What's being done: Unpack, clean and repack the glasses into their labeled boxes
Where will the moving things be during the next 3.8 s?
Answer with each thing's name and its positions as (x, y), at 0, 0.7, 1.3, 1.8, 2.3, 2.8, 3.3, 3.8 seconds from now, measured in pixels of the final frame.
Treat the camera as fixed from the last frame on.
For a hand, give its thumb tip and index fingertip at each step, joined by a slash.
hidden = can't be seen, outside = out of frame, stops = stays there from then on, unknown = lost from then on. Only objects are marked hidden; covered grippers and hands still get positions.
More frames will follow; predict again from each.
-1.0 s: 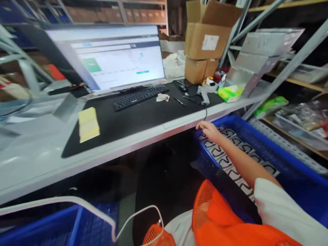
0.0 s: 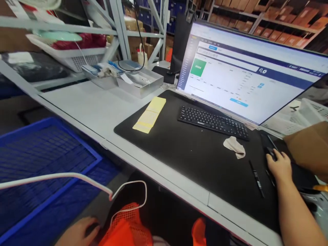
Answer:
yellow label sheets: (150, 114) (154, 114) (154, 113) (154, 96) (161, 102) stops
black computer mouse: (272, 155) (274, 157) (274, 157) (275, 157) (276, 158) (276, 155) (274, 155) (280, 159)
right hand: (268, 153)/(274, 150) (268, 154)/(272, 151) (267, 154)/(269, 149) (267, 154)/(269, 149) (269, 156)/(271, 151) (269, 154)/(272, 150) (269, 153)/(270, 150) (274, 152)/(280, 149)

